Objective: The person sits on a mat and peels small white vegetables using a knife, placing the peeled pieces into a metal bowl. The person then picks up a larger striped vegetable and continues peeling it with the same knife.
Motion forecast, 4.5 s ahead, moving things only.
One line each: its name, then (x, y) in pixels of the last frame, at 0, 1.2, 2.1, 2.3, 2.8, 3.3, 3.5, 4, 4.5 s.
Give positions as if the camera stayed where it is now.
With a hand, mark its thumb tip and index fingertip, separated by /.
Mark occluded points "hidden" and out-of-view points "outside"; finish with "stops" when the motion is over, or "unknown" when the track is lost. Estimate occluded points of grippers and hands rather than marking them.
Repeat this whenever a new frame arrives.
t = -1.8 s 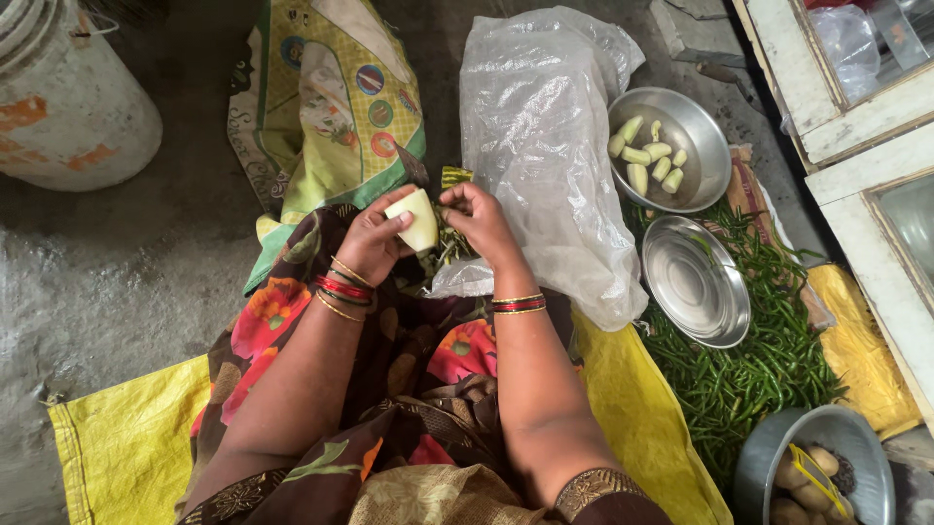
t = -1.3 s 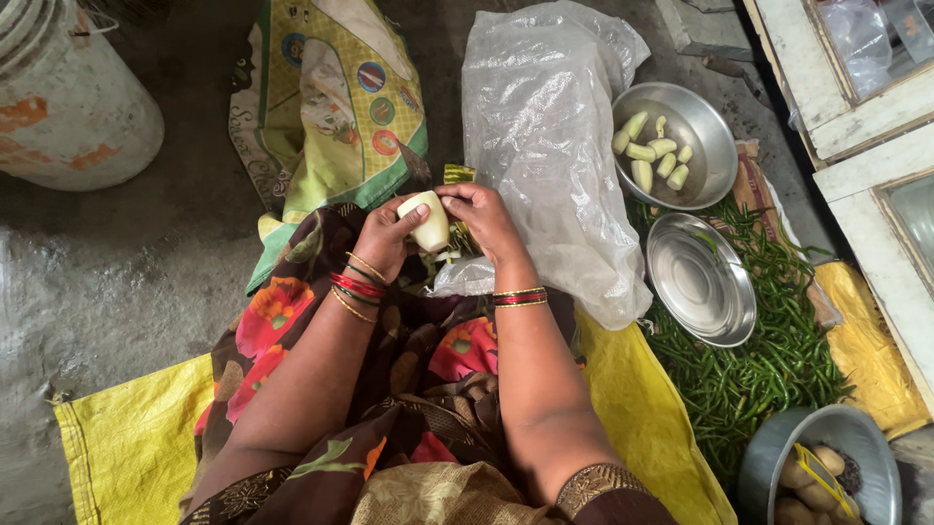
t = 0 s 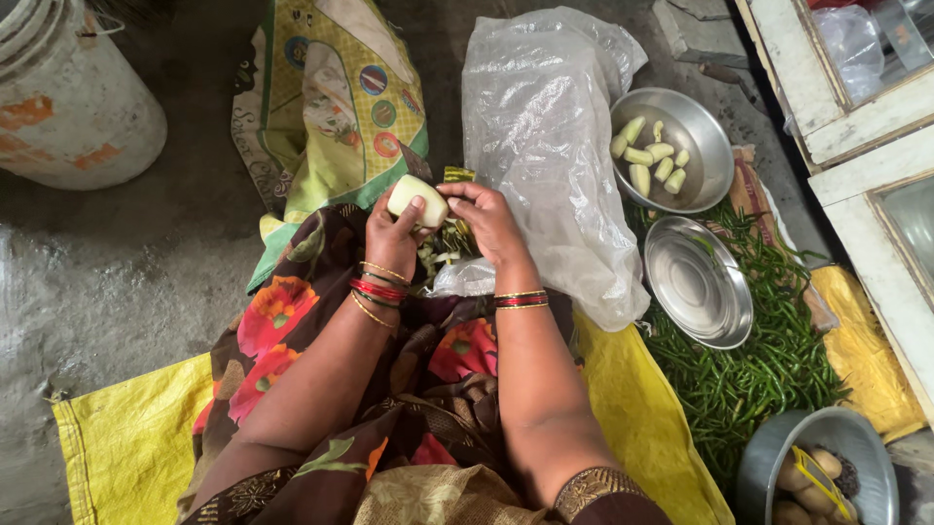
large peeled pale gourd piece: (417, 201) (411, 220) (423, 225) (424, 222) (425, 220) (419, 204) (417, 205) (412, 202) (402, 213)
left hand: (416, 201)/(410, 185) (415, 208)/(395, 196) (422, 219)/(428, 197) (424, 214)/(428, 196) (422, 211)/(425, 202) (424, 204)/(415, 181) (423, 205)/(410, 187) (410, 193)/(411, 187) (403, 200)/(394, 192)
right hand: (451, 205)/(440, 192) (438, 208)/(438, 203) (445, 205)/(435, 191) (445, 204)/(434, 192) (441, 203)/(438, 195) (447, 203)/(436, 188) (440, 201)/(433, 189) (446, 208)/(436, 191) (431, 207)/(430, 196)

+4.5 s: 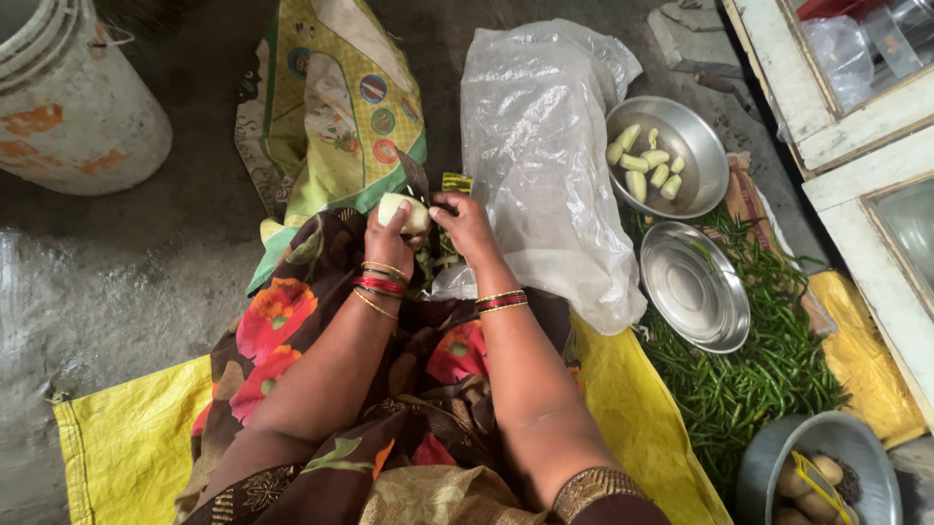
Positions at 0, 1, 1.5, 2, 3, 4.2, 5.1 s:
large peeled pale gourd piece: (403, 214) (423, 225) (427, 222) (424, 222) (412, 213) (404, 206) (409, 205)
left hand: (403, 202)/(395, 195) (421, 223)/(428, 201) (428, 220)/(427, 200) (422, 214)/(425, 207) (411, 204)/(411, 196) (393, 207)/(401, 180) (407, 207)/(406, 180)

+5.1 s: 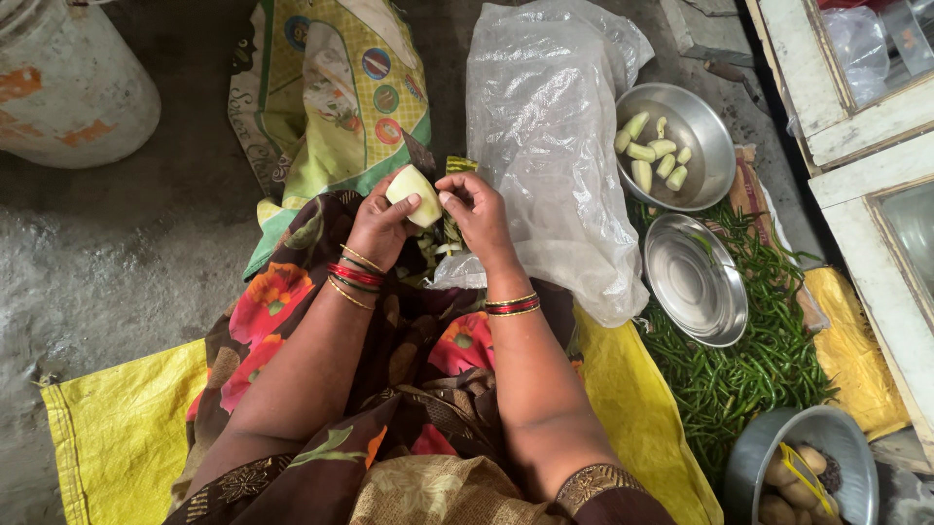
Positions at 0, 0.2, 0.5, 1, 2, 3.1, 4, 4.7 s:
large peeled pale gourd piece: (414, 195) (417, 200) (421, 204) (424, 202) (414, 198) (418, 195) (406, 199) (418, 215)
left hand: (412, 198)/(411, 169) (421, 202)/(413, 174) (427, 208)/(418, 179) (434, 200)/(417, 183) (421, 200)/(404, 178) (428, 193)/(404, 185) (387, 208)/(403, 169) (404, 214)/(426, 186)
right hand: (443, 196)/(441, 186) (439, 198)/(439, 188) (446, 200)/(440, 188) (448, 196)/(443, 187) (445, 205)/(441, 192) (450, 205)/(446, 193) (454, 217)/(460, 215) (444, 198)/(437, 186)

